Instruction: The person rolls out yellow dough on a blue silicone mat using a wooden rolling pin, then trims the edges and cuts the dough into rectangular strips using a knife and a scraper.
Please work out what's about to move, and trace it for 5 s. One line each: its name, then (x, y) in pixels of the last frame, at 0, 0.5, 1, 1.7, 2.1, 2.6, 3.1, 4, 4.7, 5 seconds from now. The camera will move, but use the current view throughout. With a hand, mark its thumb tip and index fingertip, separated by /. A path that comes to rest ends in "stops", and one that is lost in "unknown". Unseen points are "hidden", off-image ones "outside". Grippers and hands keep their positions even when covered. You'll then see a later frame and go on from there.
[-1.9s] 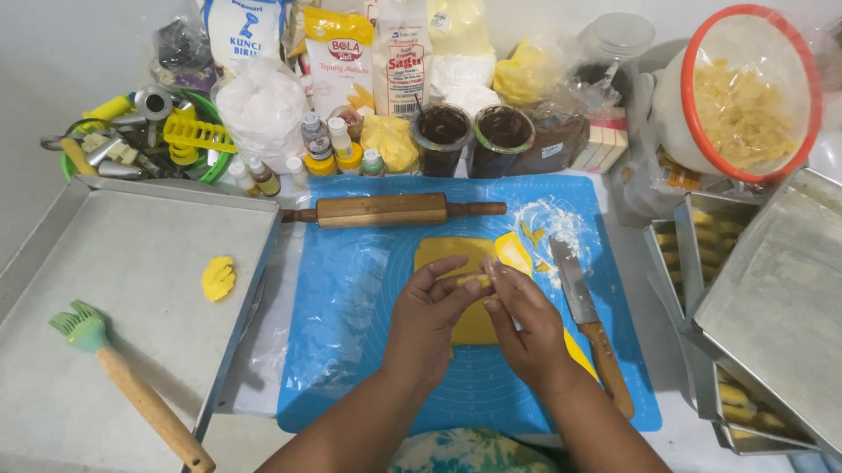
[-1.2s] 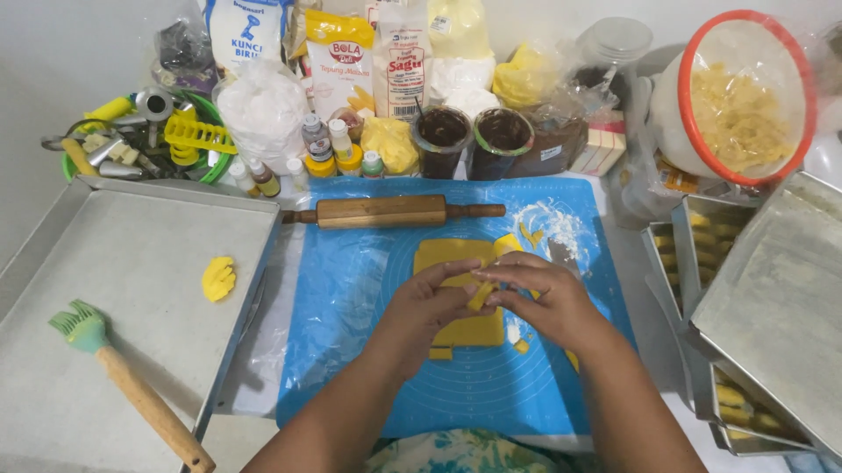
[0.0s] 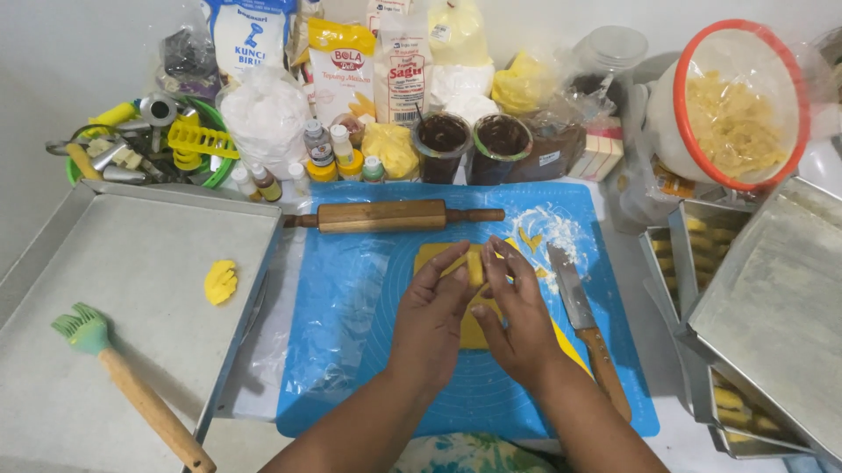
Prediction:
small yellow dough strip: (475, 268) (479, 274) (481, 273) (471, 293) (469, 288) (462, 275) (457, 279) (376, 263) (365, 254) (365, 254)
left hand: (462, 271)/(468, 246) (476, 279)/(476, 253) (483, 283)/(479, 254) (454, 254)/(461, 239) (448, 278)/(441, 245) (448, 279)/(446, 253) (448, 278)/(440, 252) (366, 254)/(368, 233) (406, 256)/(409, 232) (403, 267)/(418, 246)
right hand: (478, 305)/(486, 250) (478, 300)/(492, 243) (482, 299)/(477, 258) (479, 301)/(468, 273) (472, 293)/(463, 275) (470, 281)/(466, 265) (463, 285)/(459, 269) (478, 274)/(472, 258) (481, 276)/(474, 262) (494, 284)/(477, 269)

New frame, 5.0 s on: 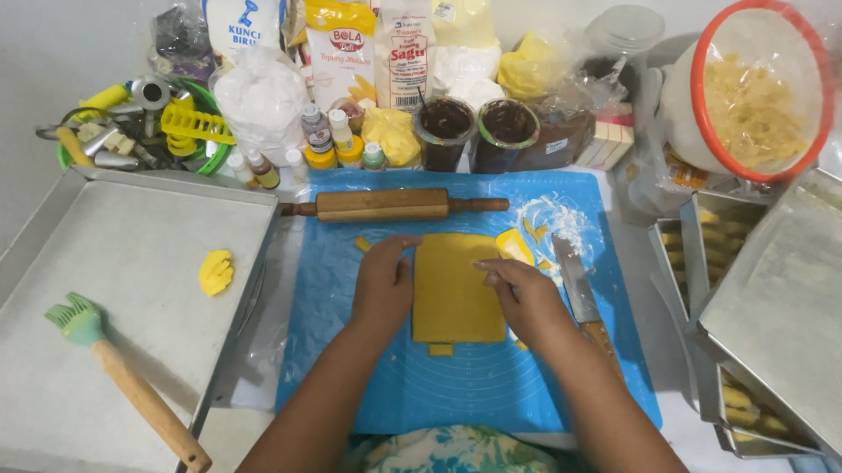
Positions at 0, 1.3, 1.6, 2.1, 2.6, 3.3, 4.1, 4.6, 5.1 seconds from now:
left hand: (403, 258)/(419, 236) (404, 255)/(402, 232) (402, 252)/(403, 230) (400, 250)/(403, 230) (400, 250)/(401, 231) (399, 250)/(403, 230) (418, 262)/(415, 234) (414, 305)/(434, 289) (400, 333)/(420, 313)
right hand: (496, 276)/(479, 260) (506, 275)/(508, 244) (512, 272)/(512, 243) (510, 272)/(510, 243) (510, 272)/(511, 244) (509, 271)/(508, 244) (532, 291)/(520, 272) (539, 338)/(532, 326) (519, 351)/(521, 328)

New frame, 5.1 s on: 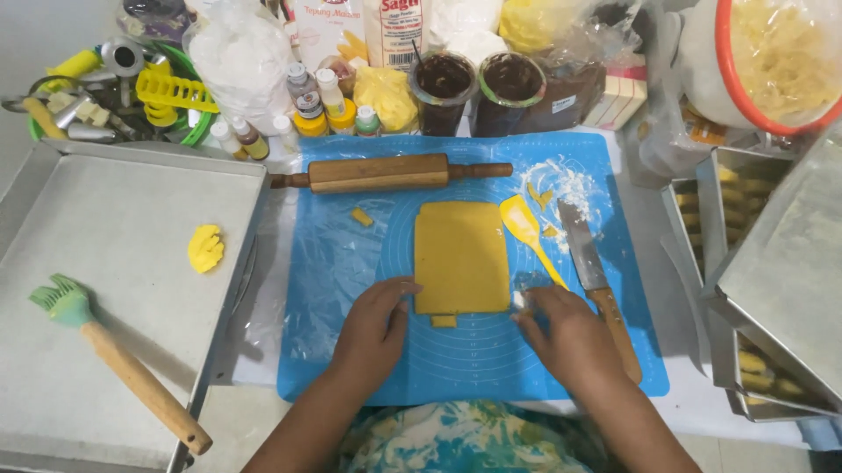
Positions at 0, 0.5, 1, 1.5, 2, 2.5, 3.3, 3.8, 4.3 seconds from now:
yellow silicone spatula: (529, 234) (529, 234) (537, 230) (544, 220) (511, 308) (514, 348) (503, 346) (482, 340) (479, 329)
left hand: (400, 304)/(421, 285) (393, 301)/(408, 281) (400, 292)/(414, 270) (400, 283)/(416, 257) (394, 272)/(405, 247) (395, 273)/(405, 248) (392, 276)/(401, 252) (390, 277)/(399, 252) (415, 286)/(424, 264)
right hand: (523, 320)/(525, 297) (549, 294)/(542, 272) (583, 297)/(574, 248) (590, 300)/(579, 255) (560, 343)/(546, 315) (570, 373)/(547, 353) (557, 368)/(534, 349) (535, 356)/(514, 339) (536, 351)/(510, 322)

